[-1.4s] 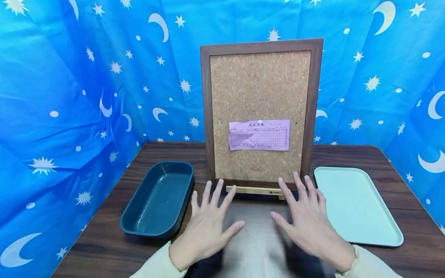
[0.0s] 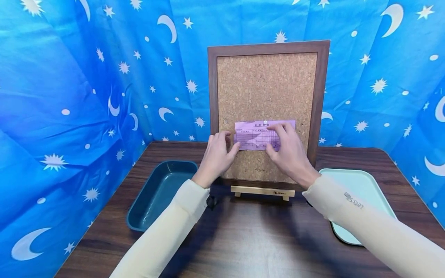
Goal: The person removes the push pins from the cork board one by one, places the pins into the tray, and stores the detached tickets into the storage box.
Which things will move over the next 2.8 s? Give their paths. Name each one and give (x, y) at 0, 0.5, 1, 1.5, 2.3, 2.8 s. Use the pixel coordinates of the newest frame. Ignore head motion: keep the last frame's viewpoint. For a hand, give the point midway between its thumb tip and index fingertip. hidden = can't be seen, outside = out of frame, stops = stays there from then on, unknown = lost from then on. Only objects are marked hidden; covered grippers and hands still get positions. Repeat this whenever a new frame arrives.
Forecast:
pink paper ticket: (264, 136) (264, 136) (260, 135) (259, 136) (261, 135) (223, 141)
left hand: (226, 139) (229, 130) (228, 128) (228, 126) (226, 126) (188, 136)
right hand: (257, 137) (255, 125) (254, 125) (253, 125) (262, 128) (302, 150)

